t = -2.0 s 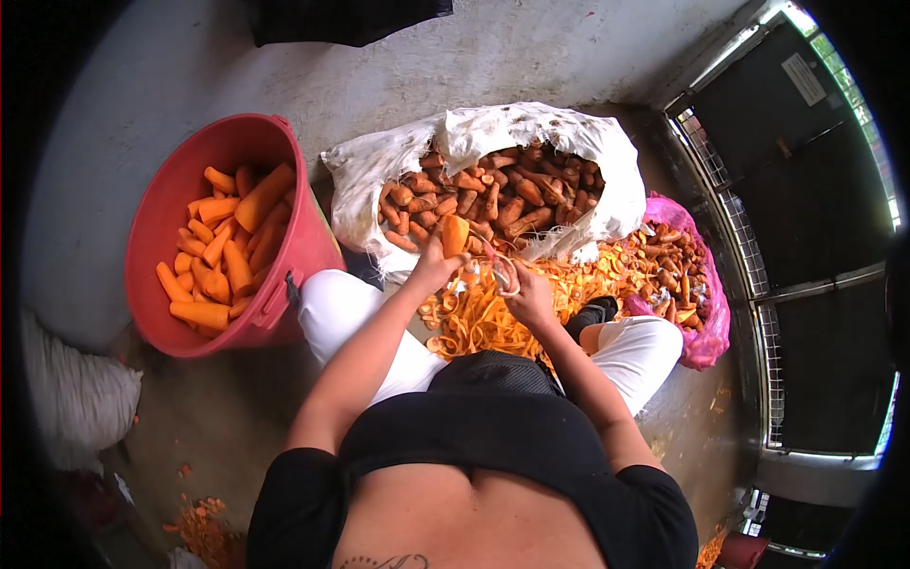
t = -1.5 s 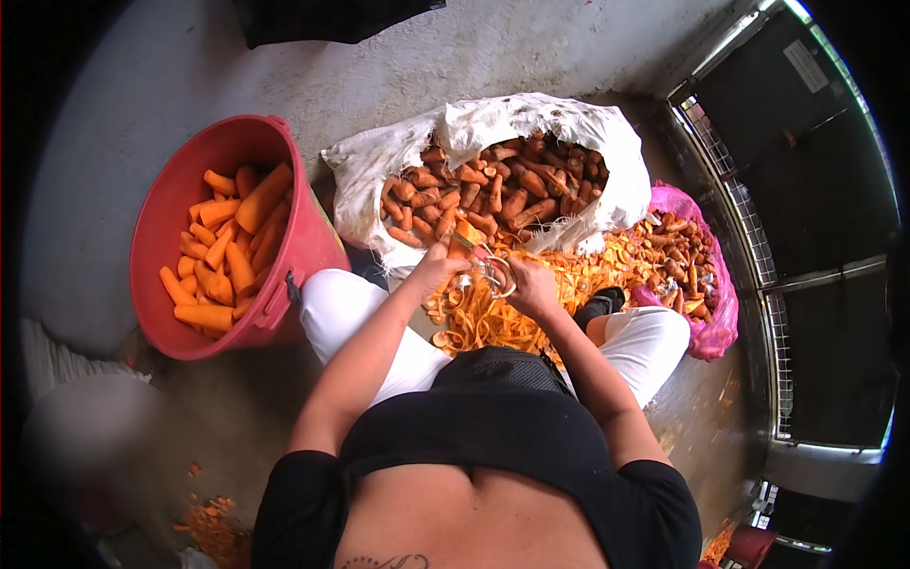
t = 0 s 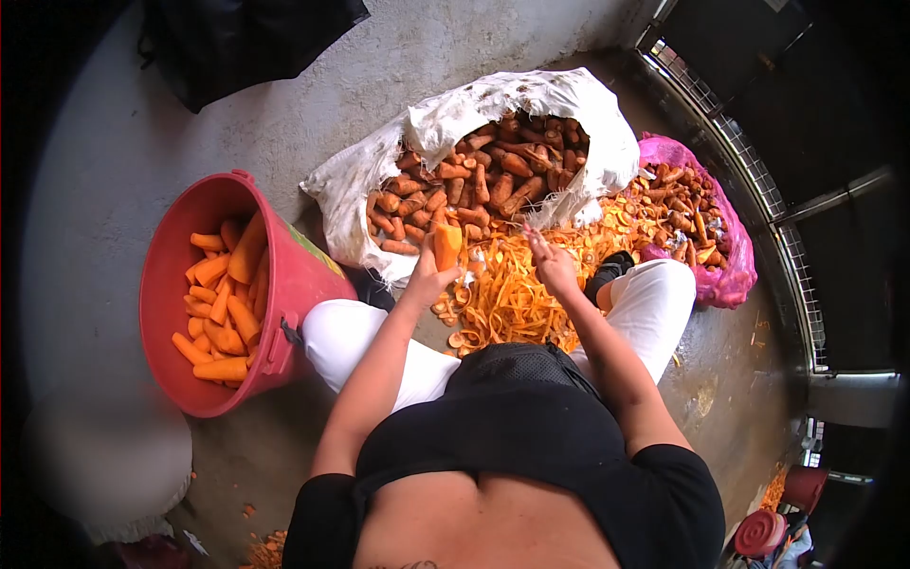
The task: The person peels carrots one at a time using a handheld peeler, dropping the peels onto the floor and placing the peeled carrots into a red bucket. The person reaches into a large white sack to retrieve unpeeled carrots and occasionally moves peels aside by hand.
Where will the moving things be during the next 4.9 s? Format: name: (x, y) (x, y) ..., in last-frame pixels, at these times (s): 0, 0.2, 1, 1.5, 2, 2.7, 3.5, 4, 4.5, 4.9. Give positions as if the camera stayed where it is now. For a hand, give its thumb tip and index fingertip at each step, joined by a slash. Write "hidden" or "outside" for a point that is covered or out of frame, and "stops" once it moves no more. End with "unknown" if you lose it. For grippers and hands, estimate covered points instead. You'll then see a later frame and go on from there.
peeled carrot: (448, 246) (446, 246) (442, 251) (450, 261) (455, 258) (457, 264) (453, 262) (441, 250) (437, 247) (445, 243)
pink-handled knife: (529, 232) (481, 245) (529, 257) (528, 244) (507, 245) (482, 263) (476, 263) (516, 259) (515, 225) (490, 247)
white loop-handled peeler: (539, 248) (503, 270) (538, 266) (536, 251) (521, 254) (505, 283) (502, 284) (530, 271) (526, 249) (512, 267)
left hand: (460, 269)/(448, 234) (460, 267)/(446, 240) (457, 270)/(448, 247) (464, 258)/(464, 258) (473, 280)/(467, 274) (453, 278)/(451, 267) (452, 271)/(443, 263) (453, 262)/(444, 251) (453, 259)/(440, 244) (449, 257)/(430, 235)
right hand: (533, 240)/(527, 242) (496, 269)/(498, 259) (531, 263)/(543, 278) (533, 243)/(532, 259) (520, 243)/(512, 254) (497, 286)/(493, 275) (492, 283)/(488, 276) (522, 261)/(527, 286) (525, 238)/(545, 232) (497, 259)/(502, 271)

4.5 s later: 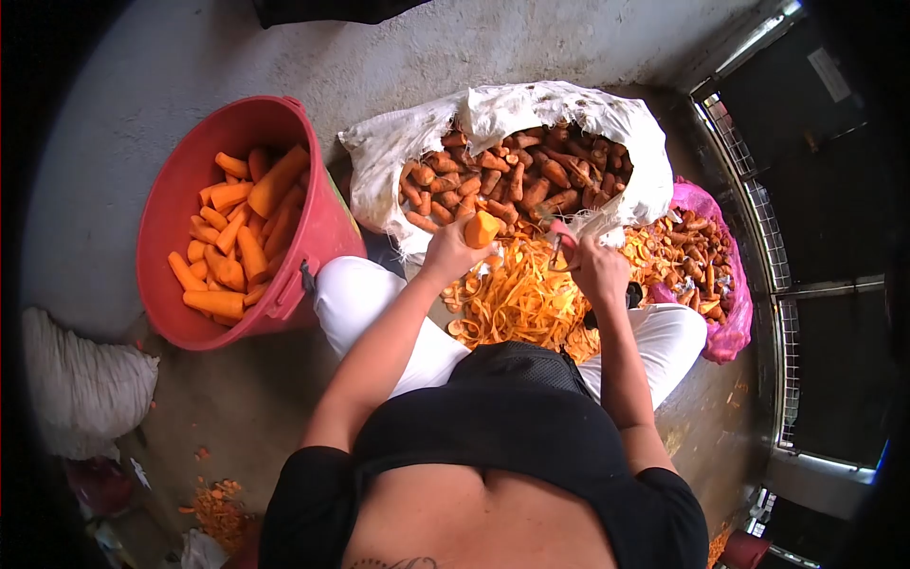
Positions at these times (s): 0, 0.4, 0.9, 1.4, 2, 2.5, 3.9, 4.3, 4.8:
peeled carrot: (481, 230) (487, 229) (485, 231) (487, 234) (483, 234) (486, 236) (448, 215) (175, 155) hidden
pink-handled knife: (559, 230) (531, 245) (505, 247) (505, 246) (571, 252) (498, 249) (532, 307) hidden hidden
white loop-handled peeler: (563, 256) (549, 270) (525, 273) (528, 272) (580, 265) (533, 274) (544, 312) stops
left hand: (494, 247)/(483, 229) (487, 244)/(474, 218) (482, 244)/(471, 222) (479, 241)/(474, 225) (486, 234)/(477, 228) (491, 239)/(478, 230) (428, 175)/(458, 190) (147, 126)/(149, 127) (216, 106)/(219, 105)
right hand: (566, 245)/(584, 245) (538, 258)/(536, 271) (516, 265)/(513, 262) (519, 268)/(520, 265) (574, 259)/(577, 272) (525, 270)/(527, 264) (533, 310)/(553, 318) (533, 314)/(554, 320) (537, 315)/(561, 327)

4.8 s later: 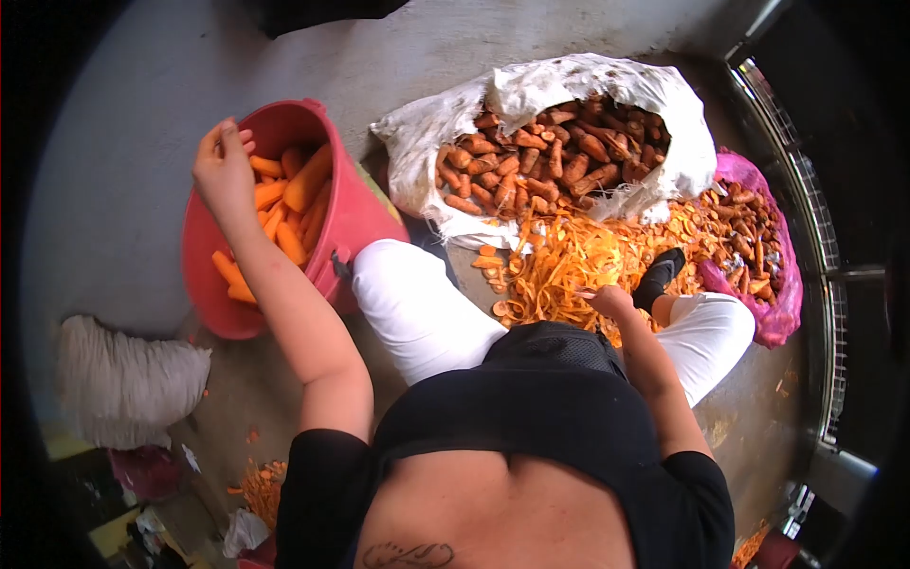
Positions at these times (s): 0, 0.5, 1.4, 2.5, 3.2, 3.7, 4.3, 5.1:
thick carrot: hidden hidden hidden hidden (513, 195) (556, 157) (542, 177) (553, 187)
pink-handled knife: hidden hidden hidden (596, 270) (596, 270) (596, 270) (586, 263) (619, 215)
white loop-handled peeler: (587, 296) (600, 264) (585, 240) (462, 205) (533, 206) (592, 172) (589, 270) (627, 246)
left hand: (228, 123)/(233, 120) (483, 190)/(475, 182) (435, 102)/(434, 104) (415, 111)/(419, 108) (434, 107)/(439, 106) (550, 179)/(546, 154) (537, 193)/(525, 165) (550, 202)/(550, 173)
right hand: (578, 294)/(604, 306) (600, 269)/(613, 276) (588, 238)/(595, 236) (469, 198)/(474, 198) (527, 209)/(540, 203) (557, 176)/(559, 176) (588, 275)/(597, 269) (610, 251)/(621, 245)

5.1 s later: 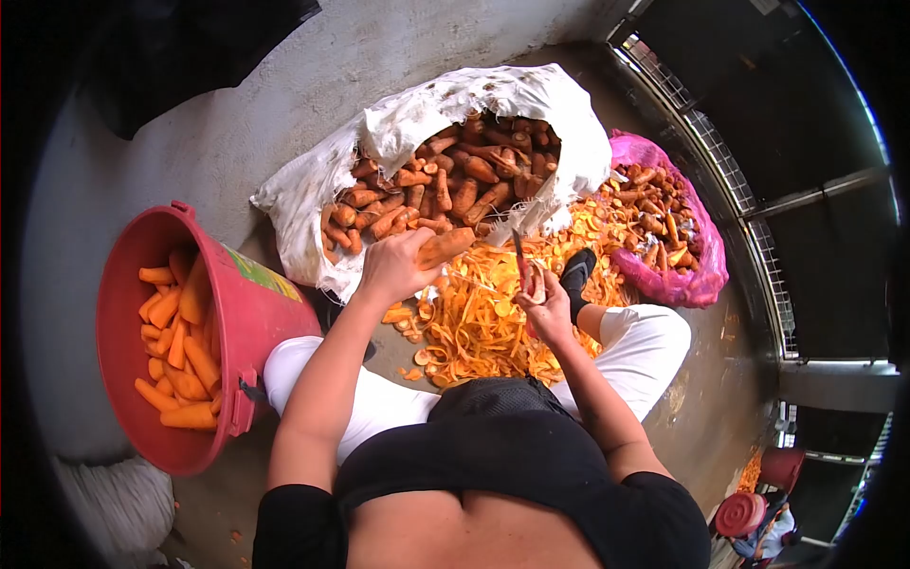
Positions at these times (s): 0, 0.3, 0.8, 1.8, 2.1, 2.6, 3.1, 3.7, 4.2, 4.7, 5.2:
thick carrot: (441, 249) (435, 253) (428, 250) (394, 261) (395, 273) (415, 270) (417, 270) (410, 278) (416, 274) (423, 272) (421, 283)
pink-handled knife: (519, 253) (487, 269) (476, 261) (509, 276) (490, 275) (464, 296) (459, 288) (518, 280) (451, 292) (456, 281) (559, 274)
white loop-handled peeler: (533, 284) (509, 288) (500, 285) (520, 291) (510, 306) (495, 336) (485, 328) (535, 315) (485, 333) (488, 321) (566, 291)
left hand: (442, 266)/(435, 235) (431, 271)/(424, 238) (421, 263)/(417, 234) (418, 267)/(393, 241) (423, 271)/(397, 255) (421, 281)/(405, 253) (425, 275)/(405, 252) (421, 277)/(409, 258) (426, 278)/(412, 257) (435, 281)/(418, 257) (436, 293)/(422, 273)
right hand: (516, 295)/(527, 285) (495, 284)/(507, 287) (486, 277)/(489, 283) (510, 290)/(520, 290) (494, 297)/(504, 288) (477, 320)/(484, 306) (475, 312)/(482, 300) (524, 304)/(530, 296) (478, 319)/(483, 305) (482, 308)/(489, 297) (556, 285)/(562, 279)

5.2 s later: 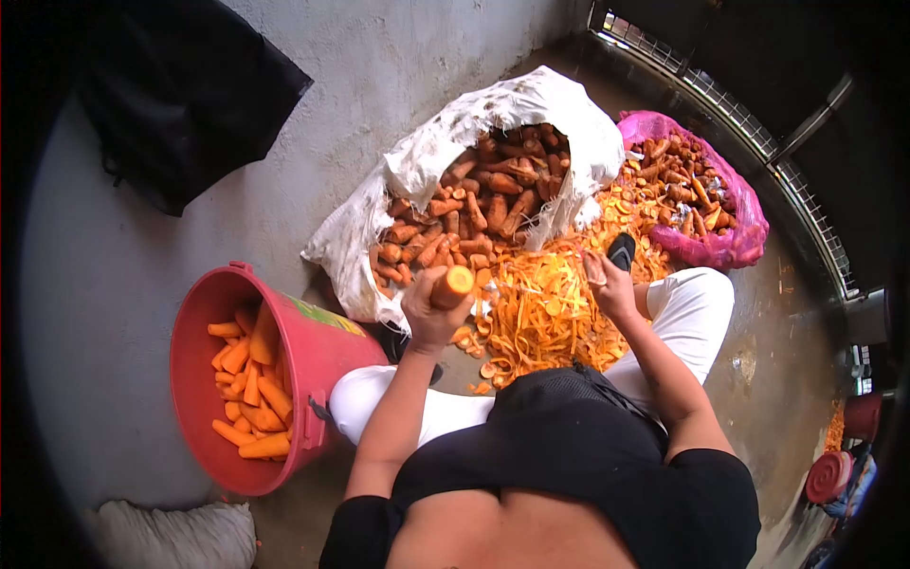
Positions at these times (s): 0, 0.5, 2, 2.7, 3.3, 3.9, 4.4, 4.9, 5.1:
thick carrot: (452, 286) (441, 299) (459, 284) (468, 304) (466, 304) (484, 299) (473, 300) (472, 303) (475, 313)
pink-handled knife: (586, 257) (526, 271) (514, 308) stops
white loop-handled peeler: (596, 272) (555, 305) (507, 272) (482, 307) (475, 306) (510, 242) (492, 294) (480, 306) (488, 276)
left hand: (468, 293)/(450, 276) (465, 282)/(442, 274) (443, 260)/(471, 263) (460, 280)/(476, 290) (455, 277)/(471, 280) (472, 280)/(493, 286) (460, 276)/(482, 282) (460, 284)/(478, 284) (463, 288)/(485, 287)
right hand: (584, 267)/(591, 262) (542, 291)/(543, 279) (508, 261)/(513, 271) (472, 278)/(498, 290) (469, 275)/(488, 286) (506, 216)/(522, 227) (489, 263)/(503, 277) (473, 281)/(495, 290) (489, 247)/(505, 262)

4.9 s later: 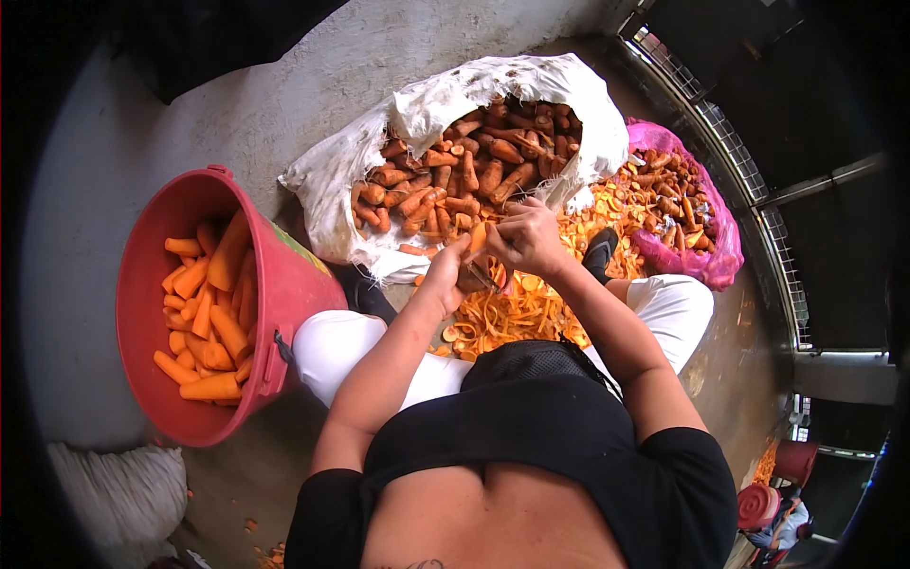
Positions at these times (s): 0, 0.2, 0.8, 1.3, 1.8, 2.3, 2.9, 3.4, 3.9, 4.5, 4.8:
white loop-handled peeler: (491, 259) (503, 230) (538, 203) (493, 258) (506, 226) (537, 228) (491, 247) (528, 196) (488, 259) (550, 198) (496, 256)
right hand: (490, 231)/(510, 246) (512, 200)/(523, 219) (553, 176)/(559, 199) (496, 228)/(512, 243) (511, 199)/(523, 217) (544, 196)/(547, 220) (493, 214)/(501, 230) (543, 166)/(547, 191) (493, 227)/(504, 241) (567, 179)/(565, 197) (502, 223)/(508, 238)

